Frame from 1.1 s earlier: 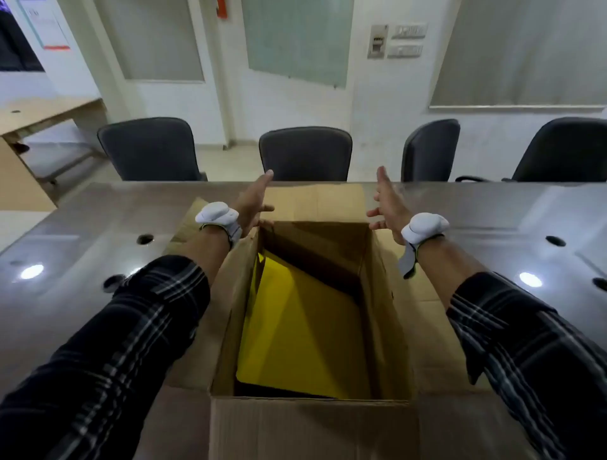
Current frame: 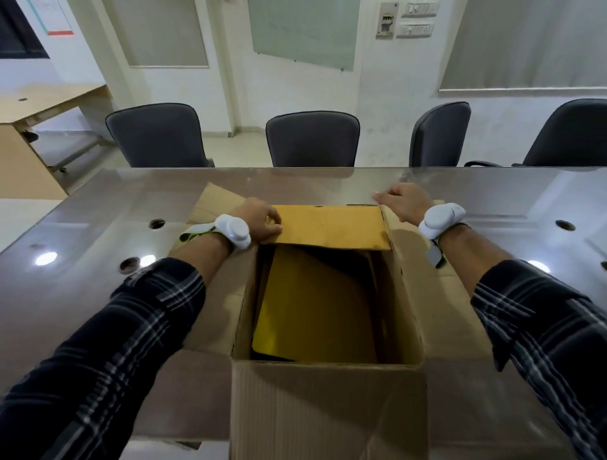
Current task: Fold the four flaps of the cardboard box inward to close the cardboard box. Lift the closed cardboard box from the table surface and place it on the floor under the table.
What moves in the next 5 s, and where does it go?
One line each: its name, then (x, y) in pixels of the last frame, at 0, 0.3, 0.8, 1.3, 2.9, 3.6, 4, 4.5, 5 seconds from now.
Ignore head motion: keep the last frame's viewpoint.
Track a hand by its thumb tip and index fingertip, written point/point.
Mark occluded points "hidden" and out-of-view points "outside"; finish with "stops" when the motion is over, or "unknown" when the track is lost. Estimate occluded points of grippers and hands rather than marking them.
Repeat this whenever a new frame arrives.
brown cardboard box: (327, 308) (329, 316) (330, 314) (329, 340) (321, 315) (324, 309) (321, 318) (342, 445) outside
left hand: (281, 226)/(276, 225) (289, 236)/(285, 226) (286, 256)/(275, 250) (264, 213)/(250, 220) unknown
right hand: (371, 195)/(381, 208) (331, 268)/(338, 241) outside/(267, 419) (323, 327)/(324, 304) (338, 283)/(337, 277) (356, 258)/(380, 250) (359, 272)/(383, 267) (402, 404)/(426, 376) outside

